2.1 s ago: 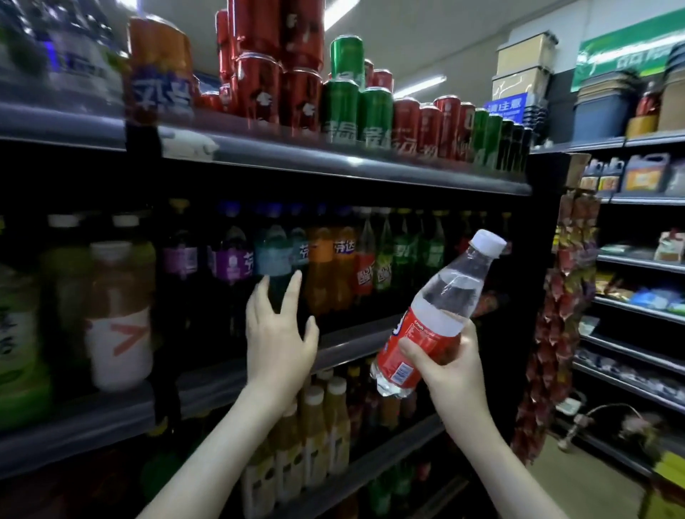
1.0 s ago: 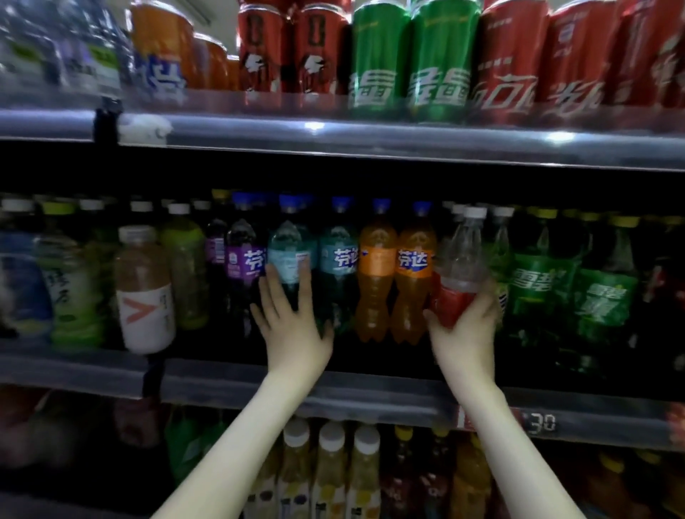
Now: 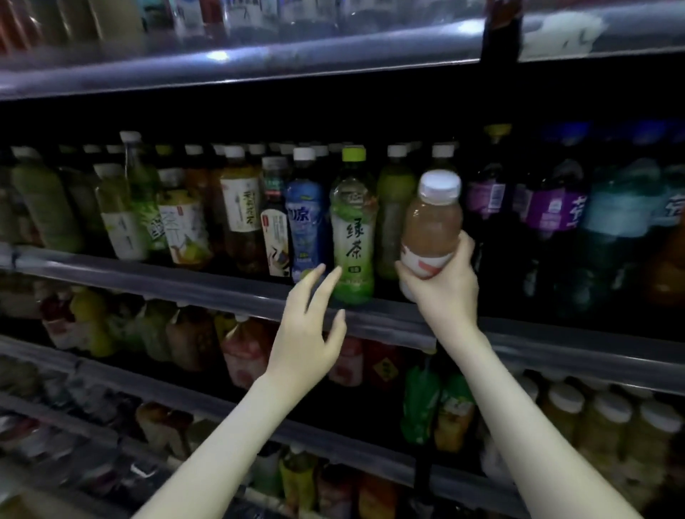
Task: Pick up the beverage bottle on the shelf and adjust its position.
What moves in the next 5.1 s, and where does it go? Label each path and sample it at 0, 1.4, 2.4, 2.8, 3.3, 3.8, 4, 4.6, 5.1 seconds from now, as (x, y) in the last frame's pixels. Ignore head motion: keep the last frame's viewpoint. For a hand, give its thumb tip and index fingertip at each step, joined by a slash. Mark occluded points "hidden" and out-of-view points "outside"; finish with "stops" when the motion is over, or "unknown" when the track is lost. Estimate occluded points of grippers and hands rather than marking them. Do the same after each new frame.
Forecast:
peach drink bottle with white V label: (430, 235) outside outside (14, 305) stops
left hand: (344, 306)/(337, 264) outside outside outside outside outside outside (62, 232)/(68, 199) (170, 252)/(154, 198)
right hand: (397, 261)/(445, 227) outside outside outside outside/(0, 295) outside outside (83, 245)/(104, 213) (160, 226)/(200, 198)

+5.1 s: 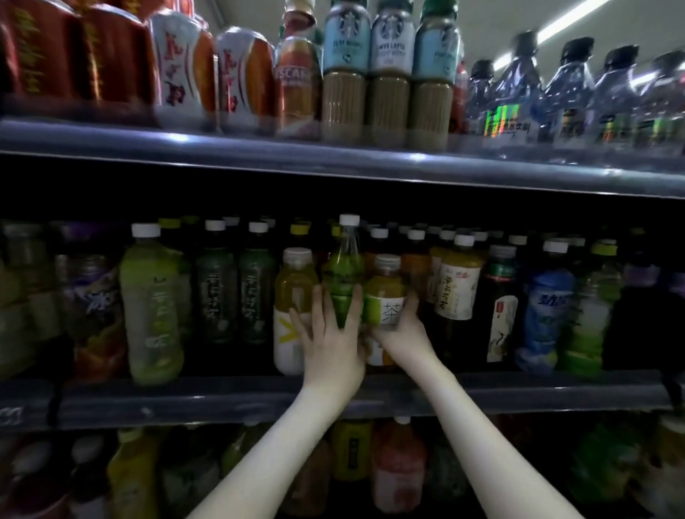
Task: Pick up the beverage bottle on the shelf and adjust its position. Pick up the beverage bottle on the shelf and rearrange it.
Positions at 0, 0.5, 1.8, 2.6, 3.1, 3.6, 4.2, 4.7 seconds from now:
yellow tea bottle with fruit label: (383, 310) (388, 364) outside outside outside outside outside outside
left hand: (358, 354)/(352, 290) (366, 435)/(342, 367) outside outside outside outside outside outside
right hand: (364, 324)/(397, 286) (354, 411)/(394, 340) outside outside outside outside outside outside

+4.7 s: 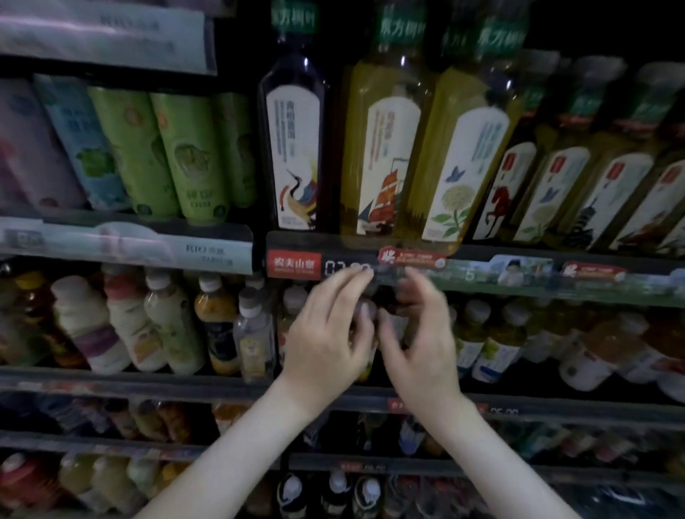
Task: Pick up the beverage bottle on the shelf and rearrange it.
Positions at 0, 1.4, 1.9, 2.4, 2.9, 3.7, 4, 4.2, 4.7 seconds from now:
left hand: (362, 300)/(363, 265) outside outside outside outside outside outside outside outside
right hand: (381, 309)/(407, 264) outside outside outside outside outside outside outside outside

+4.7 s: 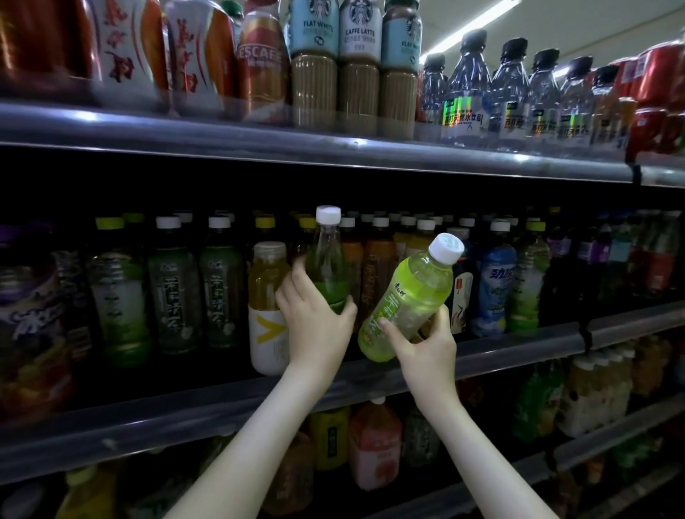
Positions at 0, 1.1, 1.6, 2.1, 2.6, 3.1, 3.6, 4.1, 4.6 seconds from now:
pale green juice bottle with white cap: (410, 300) (362, 372) (300, 335) (368, 303) (525, 296) (628, 270) (534, 273) (525, 273) (525, 273)
bright green soda bottle: (326, 280) (235, 379) (115, 398) (218, 354) (467, 321) (539, 297) (539, 278) (621, 299) outside
left hand: (348, 294)/(300, 258) (259, 398)/(229, 344) (134, 412)/(122, 360) (243, 367)/(225, 315) (479, 323)/(432, 283) (540, 298)/(500, 266) (546, 282)/(500, 252) (633, 307)/(580, 273) outside
right hand: (380, 323)/(408, 299) (339, 412)/(361, 367) (265, 382)/(297, 336) (329, 334)/(364, 302) (498, 322)/(528, 296) (601, 275)/(638, 262) (531, 278)/(539, 264) (601, 276)/(595, 256) outside

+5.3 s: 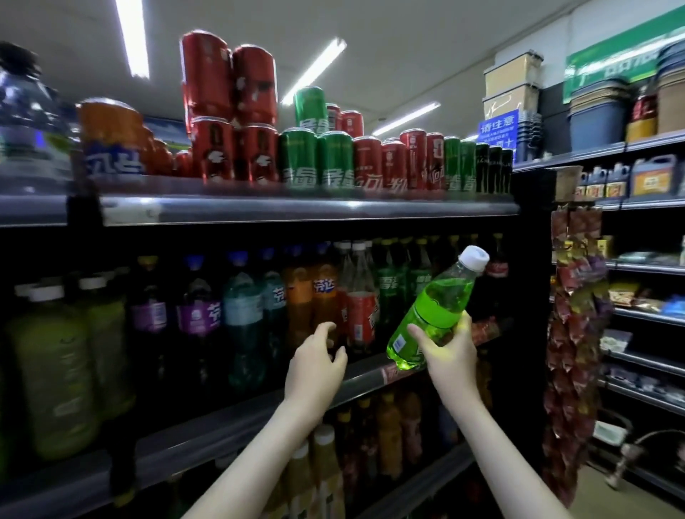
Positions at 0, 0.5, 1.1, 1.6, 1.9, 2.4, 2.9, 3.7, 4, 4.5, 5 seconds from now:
pale green juice bottle with white cap: (56, 372) (56, 372) (56, 372) (56, 372) (56, 372) (50, 372) (32, 375) (32, 375) hidden hidden hidden
bright green soda bottle: (435, 310) (398, 287) (389, 284) hidden hidden hidden hidden hidden hidden hidden hidden
left hand: (342, 344)/(333, 319) (374, 302)/(350, 273) (373, 311)/(360, 277) (31, 420)/outside outside outside outside outside unknown
right hand: (409, 327)/(436, 308) (387, 299)/(398, 279) (376, 313)/(398, 283) (163, 402)/(177, 348) (31, 400)/(92, 339) (16, 403)/(50, 371) outside/(16, 335) outside unknown

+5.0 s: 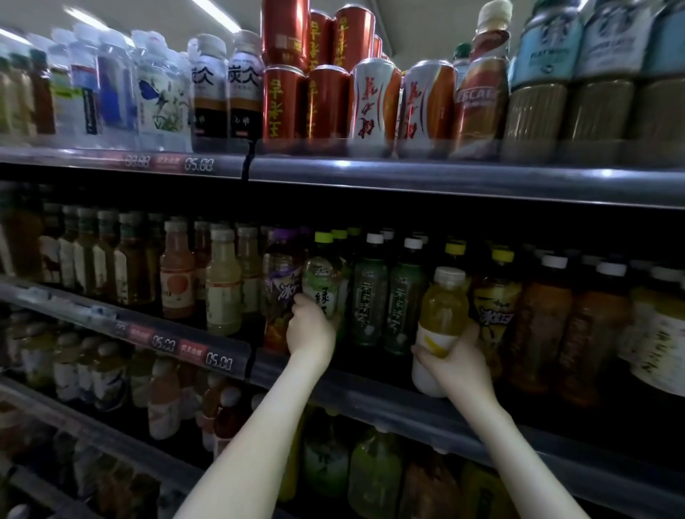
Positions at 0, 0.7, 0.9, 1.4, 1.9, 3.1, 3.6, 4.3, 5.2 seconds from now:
peach drink bottle with white V label: (163, 399) (163, 399) (163, 399) (163, 399) (163, 399) (163, 399) (146, 391) (43, 348) (43, 348)
yellow drink bottle with white V label: (440, 332) (266, 395) (111, 469) outside (33, 416) (86, 371) (95, 368) outside outside
left hand: (337, 313)/(303, 299) (245, 473)/(227, 410) outside/(103, 474) outside (25, 449)/(57, 409) (118, 394)/(133, 382) (131, 392)/(137, 377) (162, 285)/(159, 248) (139, 400)/(154, 374)
right hand: (411, 344)/(454, 320) (238, 433)/(275, 381) outside/(128, 447) outside (40, 430)/(75, 411) (124, 408)/(161, 392) (144, 398)/(165, 394) (190, 293)/(230, 270) (201, 425)/(234, 403)

